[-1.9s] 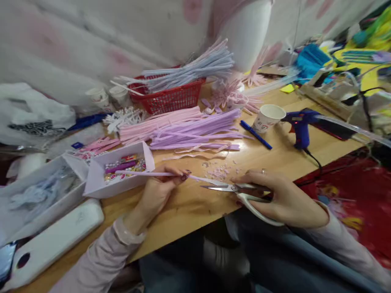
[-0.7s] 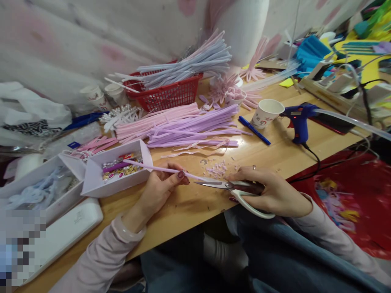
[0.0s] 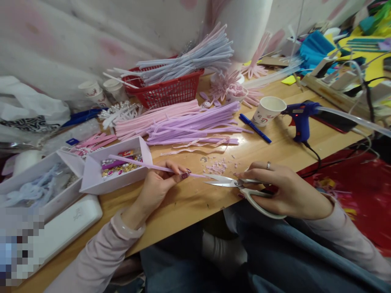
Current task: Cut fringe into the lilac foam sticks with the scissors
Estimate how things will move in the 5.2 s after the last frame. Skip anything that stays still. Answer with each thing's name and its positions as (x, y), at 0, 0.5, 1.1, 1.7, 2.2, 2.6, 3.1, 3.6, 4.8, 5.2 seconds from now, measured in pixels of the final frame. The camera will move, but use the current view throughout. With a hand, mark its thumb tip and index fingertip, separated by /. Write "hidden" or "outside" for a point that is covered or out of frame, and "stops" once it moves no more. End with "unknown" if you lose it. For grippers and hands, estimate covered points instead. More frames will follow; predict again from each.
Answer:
white-handled scissors: (238, 184) (236, 184) (236, 183) (239, 181) (235, 182) (235, 182) (237, 180) (242, 177) (232, 180) (238, 176)
left hand: (187, 174)/(177, 176) (188, 175)/(176, 176) (187, 175)/(175, 176) (188, 175)/(177, 174) (186, 174)/(177, 174) (186, 174)/(178, 174) (186, 175)/(177, 174) (183, 169)/(182, 169) (188, 174)/(180, 175) (187, 174)/(179, 174)
right hand: (244, 192)/(237, 185) (242, 191)/(233, 182) (242, 191)/(233, 183) (243, 191)/(237, 184) (239, 191)/(234, 183) (239, 190)/(233, 182) (240, 188)/(233, 180) (246, 186)/(237, 173) (238, 187)/(229, 177) (242, 183)/(234, 170)

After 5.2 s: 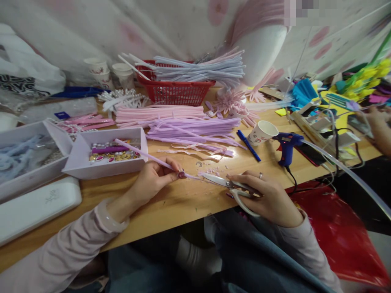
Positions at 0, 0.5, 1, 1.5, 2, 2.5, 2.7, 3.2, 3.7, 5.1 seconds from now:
white-handled scissors: (230, 185) (224, 188) (223, 188) (224, 189) (236, 177) (233, 172) (224, 178) (227, 172) (235, 161) (234, 164)
lilac fuzzy craft stick: (158, 161) (163, 166) (163, 167) (163, 166) (159, 162) (149, 166) (149, 165) (166, 165) (165, 162) (157, 165)
left hand: (185, 174)/(177, 172) (186, 175)/(176, 174) (186, 175)/(176, 174) (185, 174)/(176, 173) (183, 173)/(175, 169) (180, 174)/(173, 176) (181, 172)/(174, 174) (181, 169)/(177, 168) (181, 166)/(178, 167) (184, 177)/(182, 166)
right hand: (232, 192)/(227, 179) (230, 194)/(222, 181) (229, 193)/(221, 180) (229, 195)/(222, 183) (237, 185)/(233, 168) (235, 180)/(229, 164) (232, 183)/(220, 171) (233, 179)/(225, 167) (232, 173)/(231, 157) (228, 174)/(229, 162)

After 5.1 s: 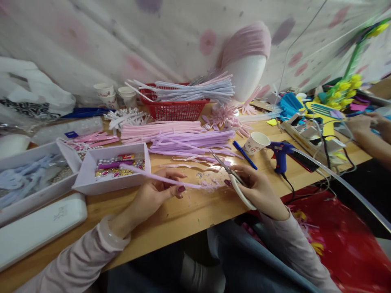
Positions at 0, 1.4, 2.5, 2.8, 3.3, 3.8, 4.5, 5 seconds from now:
white-handled scissors: (232, 174) (219, 179) (229, 171) (204, 188) (271, 152) (231, 163) (226, 172) (228, 174)
lilac fuzzy craft stick: (161, 178) (140, 192) (130, 190) (121, 188) (145, 201) (144, 185) (150, 182) (143, 181)
left hand: (186, 188)/(184, 178) (167, 171)/(167, 171) (162, 165)/(161, 167) (150, 161)/(149, 163) (178, 181)/(178, 182) (182, 181)/(178, 183) (180, 185)/(178, 186) (176, 178)/(174, 174)
right hand: (227, 184)/(227, 172) (220, 190)/(220, 175) (220, 180)/(224, 166) (209, 196)/(203, 184) (251, 165)/(261, 152) (221, 174)/(229, 161) (217, 184)/(223, 170) (220, 185)/(225, 168)

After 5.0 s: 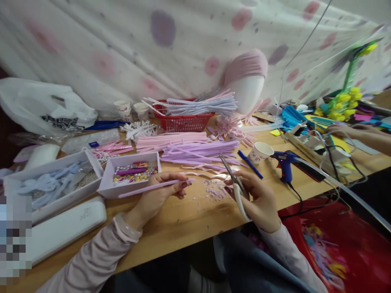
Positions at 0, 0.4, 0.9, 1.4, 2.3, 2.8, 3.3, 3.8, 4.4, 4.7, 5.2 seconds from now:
white-handled scissors: (235, 181) (239, 192) (225, 195) (224, 197) (225, 198) (231, 194) (224, 198) (223, 198) (227, 199) (223, 199) (228, 199)
lilac fuzzy craft stick: (159, 186) (154, 185) (160, 177) (161, 176) (164, 176) (160, 175) (166, 171) stops
right hand: (228, 191)/(232, 176) (239, 201)/(237, 186) (230, 202)/(223, 189) (228, 203)/(221, 191) (228, 203)/(221, 192) (232, 205)/(227, 190) (227, 204)/(222, 190) (228, 203)/(221, 191) (228, 208)/(223, 193) (227, 206)/(221, 192) (230, 206)/(225, 193)

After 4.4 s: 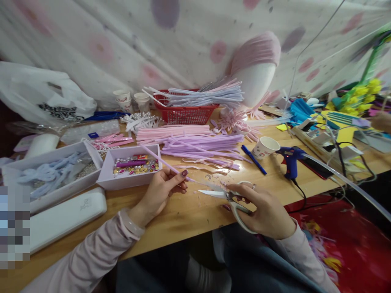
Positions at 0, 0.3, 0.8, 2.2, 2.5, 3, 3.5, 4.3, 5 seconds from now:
lilac fuzzy craft stick: (169, 165) (170, 167) (167, 167) (171, 175) (172, 177) (173, 179) (172, 177) (171, 176) (169, 177)
left hand: (191, 173)/(185, 178) (192, 176)/(186, 181) (193, 181)/(187, 176) (195, 183)/(188, 185) (195, 184)/(188, 186) (194, 185)/(188, 187) (195, 184)/(188, 187) (196, 185)/(189, 185) (195, 185)/(190, 183)

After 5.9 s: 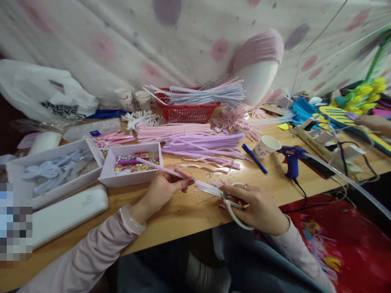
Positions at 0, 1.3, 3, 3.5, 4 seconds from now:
white-handled scissors: (222, 195) (224, 193) (230, 183) (242, 172) (226, 184)
lilac fuzzy craft stick: (168, 170) (169, 168) (154, 173) (164, 175) (163, 175)
left hand: (198, 181)/(189, 180) (196, 180)/(189, 178) (181, 168)/(175, 170) (189, 175)/(182, 176) (193, 179)/(180, 179)
right hand: (223, 203)/(218, 189) (225, 201)/(218, 188) (237, 189)/(224, 180) (232, 182)/(233, 168) (218, 193)/(221, 179)

